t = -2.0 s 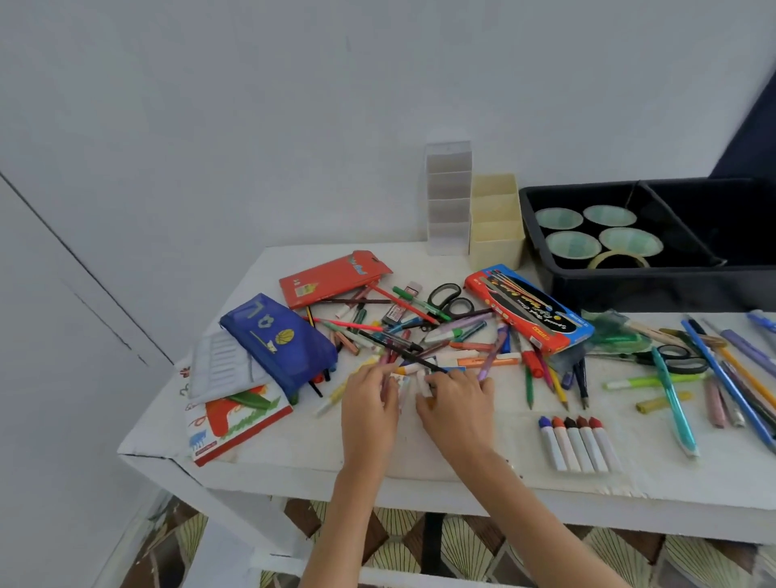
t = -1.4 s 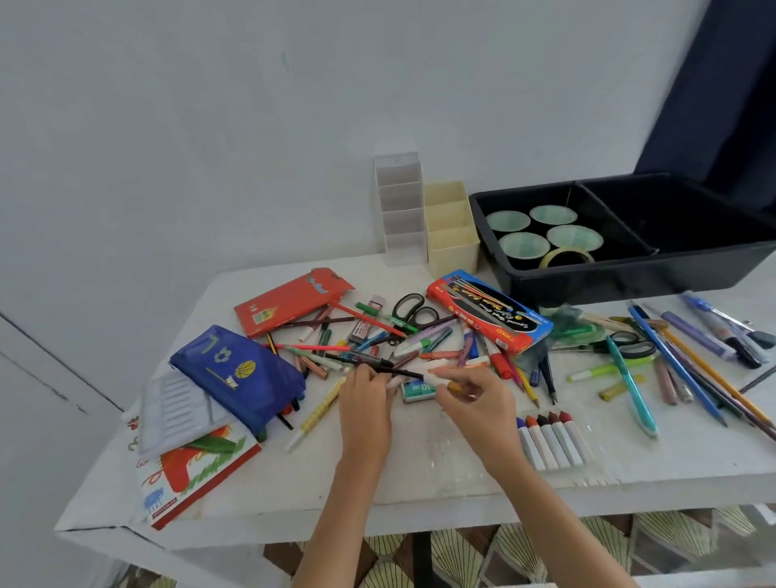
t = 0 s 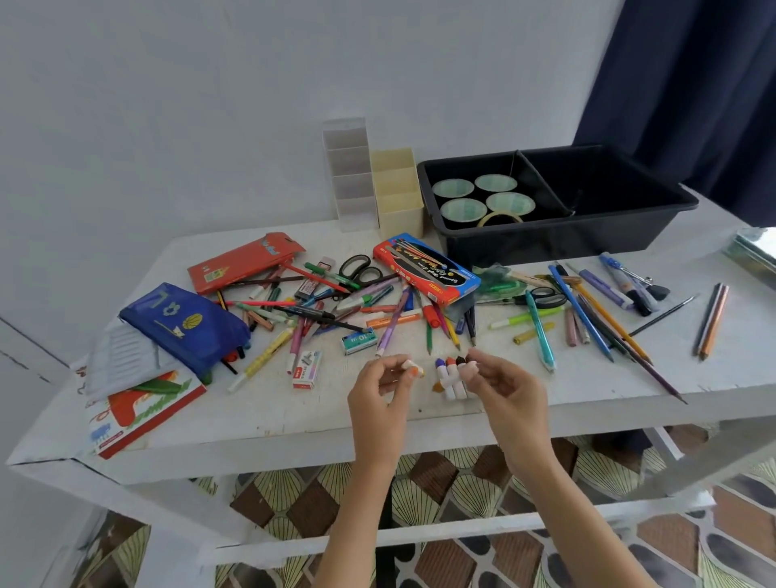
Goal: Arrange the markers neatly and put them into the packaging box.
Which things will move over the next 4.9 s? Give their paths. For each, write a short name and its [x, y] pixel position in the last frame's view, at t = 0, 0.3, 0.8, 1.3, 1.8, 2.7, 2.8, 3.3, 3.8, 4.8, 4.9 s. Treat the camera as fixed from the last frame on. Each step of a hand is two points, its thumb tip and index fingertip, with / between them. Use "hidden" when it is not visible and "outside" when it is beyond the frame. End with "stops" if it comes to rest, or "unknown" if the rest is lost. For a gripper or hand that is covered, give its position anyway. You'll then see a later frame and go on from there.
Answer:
light orange crayon: [412, 367] [424, 384] [424, 383] [423, 370] stops
ochre crayon: [456, 376] [438, 384] [433, 373] stops
light green crayon: hidden hidden hidden hidden hidden hidden hidden hidden [336, 299] [386, 376] [383, 373]
white crayon: hidden hidden hidden hidden hidden [372, 318] [372, 318] [370, 319] [362, 311] [436, 366] [433, 369]
left hand: [411, 367]/[409, 357] [423, 384]/[428, 374] [418, 398]/[431, 378] [424, 380]/[432, 376] [411, 348]/[417, 351] [356, 296]/[353, 289] [358, 298]/[354, 292] [355, 301]/[355, 289] [334, 304]/[328, 292] [383, 369]/[395, 367] [383, 372]/[384, 363]
right hand: [465, 367]/[466, 351] [440, 405]/[435, 390] [440, 409]/[432, 393] [441, 402]/[431, 393] [432, 355]/[424, 349] [368, 311]/[377, 299] [369, 312]/[378, 301] [371, 312]/[371, 306] [367, 308]/[370, 308] [429, 364]/[428, 355] [433, 367]/[430, 357]

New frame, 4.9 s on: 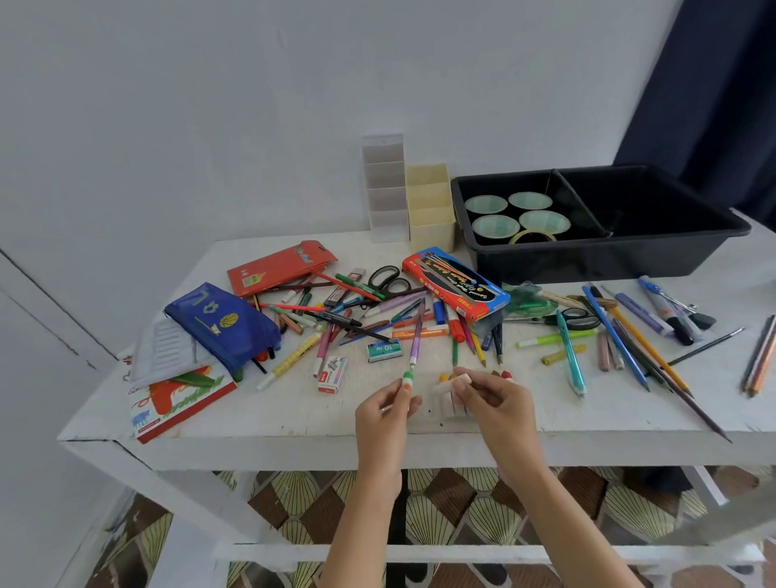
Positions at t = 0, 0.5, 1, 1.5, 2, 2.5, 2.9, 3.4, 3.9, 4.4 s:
blue pencil pouch: [223, 325] [223, 325] [223, 325] [223, 325] [223, 325] [223, 325] [223, 325] [223, 325] [200, 318] [184, 319]
light green crayon: [406, 383] [415, 393] [422, 393] [424, 390] [426, 392] hidden hidden hidden hidden [425, 397]
white crayon: [456, 383] [436, 391] stops
left hand: [406, 382]/[408, 373] [415, 392]/[412, 387] [418, 392]/[415, 388] [420, 389]/[416, 380] [422, 389]/[419, 373] [387, 373]/[394, 367] [315, 341]/[318, 336] [283, 311]/[289, 310] [260, 318]/[263, 309] [208, 346]/[210, 328]
right hand: [457, 381]/[454, 371] [442, 420]/[436, 402] [445, 417]/[432, 412] [443, 408]/[432, 405] [439, 412]/[433, 407] [436, 390]/[422, 384] [359, 347]/[343, 344] [323, 296]/[319, 298] [313, 298]/[306, 295] [262, 316]/[264, 312]

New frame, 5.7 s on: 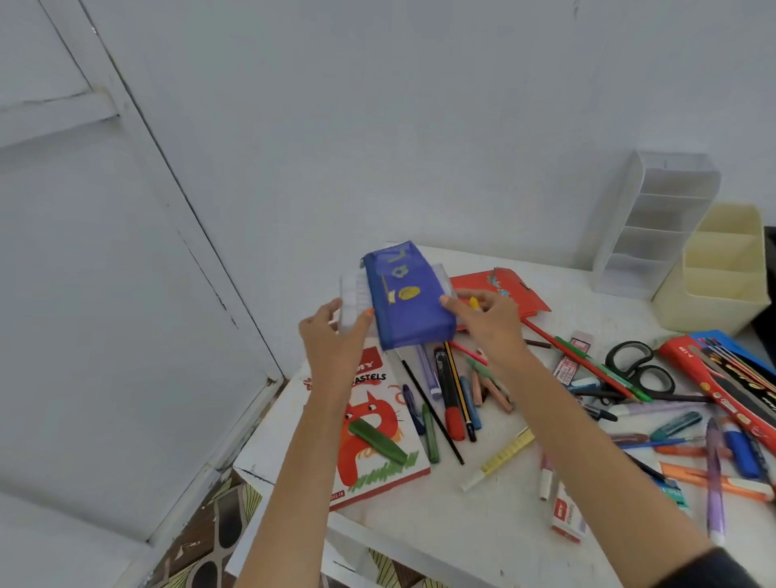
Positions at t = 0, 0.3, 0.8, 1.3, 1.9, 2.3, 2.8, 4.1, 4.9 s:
red and blue crayon box: [730, 382] [730, 382] [730, 382] [730, 382] [730, 382] [730, 382] [730, 382] [745, 411] [705, 380]
blue pencil pouch: [407, 295] [459, 293] [474, 293] stops
translucent white ribbed tray: [373, 297] [426, 298] [440, 304] stops
yellow crayon: [475, 304] [523, 294] [570, 323] [688, 399] [679, 438] [718, 450] [749, 463] outside outside
left hand: [368, 306]/[342, 296] [413, 304]/[400, 297] [453, 338]/[443, 309] [597, 418]/[594, 393] [550, 415]/[548, 423] [597, 424]/[600, 404] [562, 398]/[560, 389] outside outside/[754, 389]
right hand: [441, 296]/[451, 293] [492, 285]/[501, 285] [568, 333]/[575, 306] [685, 401]/[686, 389] [676, 431]/[689, 414] [732, 426]/[710, 443] [759, 432]/[744, 459] outside outside

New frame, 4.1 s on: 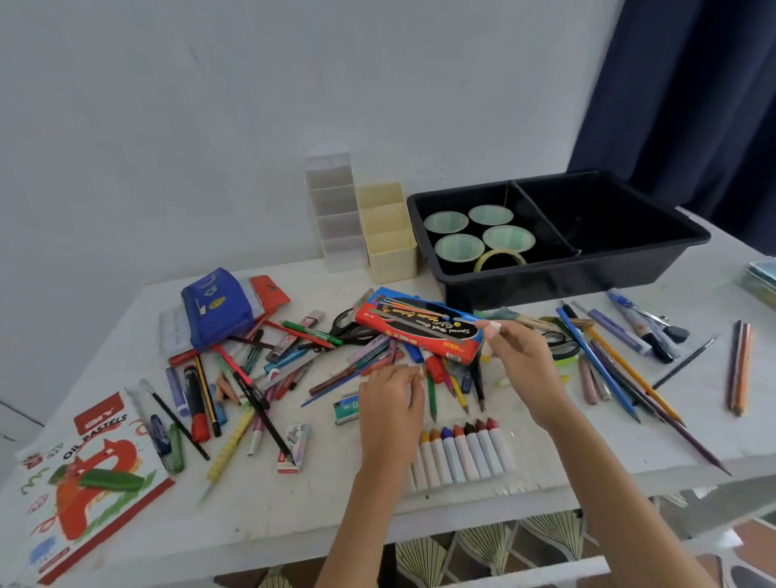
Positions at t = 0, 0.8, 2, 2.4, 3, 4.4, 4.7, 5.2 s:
red and blue crayon box: [420, 324] [397, 313] [273, 282] stops
yellow crayon: [490, 339] [471, 331] [333, 303] [462, 322] [514, 354] [421, 443] [406, 476] [391, 467]
dark green crayon: hidden hidden hidden hidden hidden [379, 423] [370, 464] [379, 475]
left hand: [417, 374]/[420, 361] [431, 330]/[385, 308] [288, 294]/[286, 280] [423, 320]/[427, 317] [452, 350]/[451, 341] [362, 422]/[363, 404] [353, 463]/[363, 442] [379, 501]/[391, 477]
right hand: [489, 323]/[474, 326] [466, 308]/[454, 310] [329, 284]/[327, 295] [465, 304]/[465, 305] [515, 334]/[515, 331] [423, 435]/[426, 425] [403, 475]/[401, 460] [406, 506]/[392, 491]

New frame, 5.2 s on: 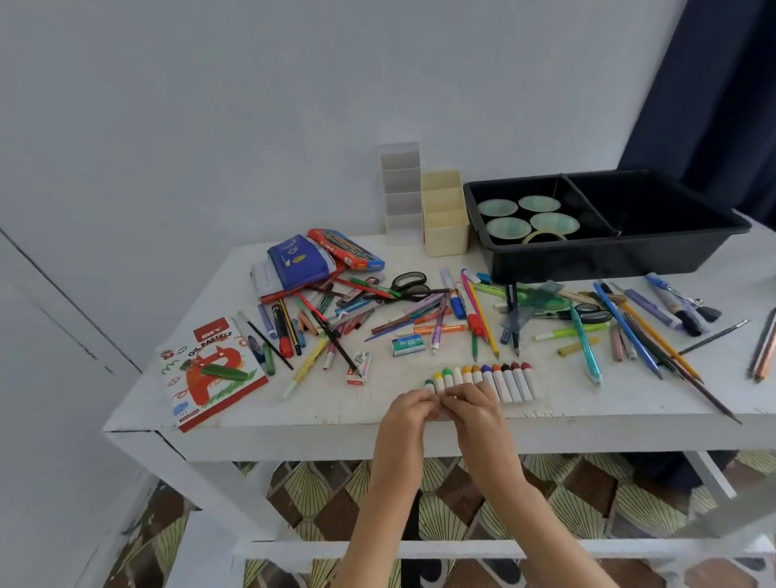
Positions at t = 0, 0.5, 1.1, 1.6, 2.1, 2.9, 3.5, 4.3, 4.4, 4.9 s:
blue crayon: hidden hidden hidden [476, 268] [467, 270] [431, 373] [420, 383] [419, 391] stops
left hand: [428, 405]/[439, 390] [433, 401]/[443, 384] [394, 347]/[400, 338] [452, 267]/[455, 265] [428, 272]/[430, 271] [391, 367]/[396, 358] [399, 388]/[411, 378] [366, 342]/[389, 337] [360, 316]/[381, 312] [334, 247]/[342, 244]
right hand: [447, 419]/[438, 404] [449, 414]/[440, 404] [470, 374]/[460, 362] [492, 282]/[484, 277] [479, 284]/[468, 279] [438, 373]/[439, 357] [425, 416]/[417, 402] [435, 349]/[413, 341] [416, 331]/[394, 322] [357, 256]/[371, 249]

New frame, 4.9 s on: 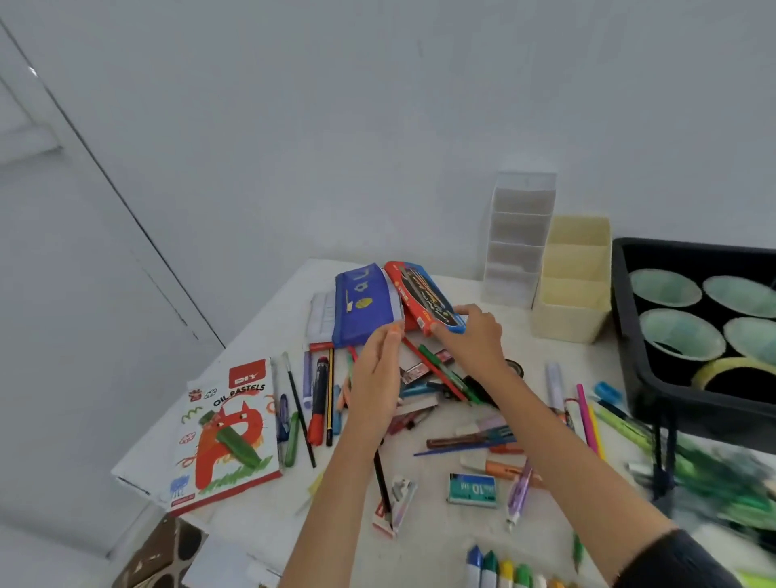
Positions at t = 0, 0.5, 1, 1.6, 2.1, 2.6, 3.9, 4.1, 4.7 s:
red and blue crayon box: [424, 298] [429, 291] [424, 337] [482, 544] [482, 531] [371, 533] [421, 536] [426, 534] [440, 541]
clear tray of crayons: [536, 578] [536, 578] [536, 578] [536, 578] [536, 578] outside outside outside outside
left hand: [397, 326]/[410, 317] [397, 332]/[408, 324] [402, 370]/[397, 343] outside/[463, 467] outside/[502, 468] outside/[433, 463] outside/[522, 523] outside/[522, 514] outside/[537, 517]
right hand: [431, 323]/[454, 311] [428, 319]/[461, 304] [414, 432]/[469, 360] outside/[546, 568] outside outside/[542, 552] outside outside/[556, 572] outside/[661, 585]

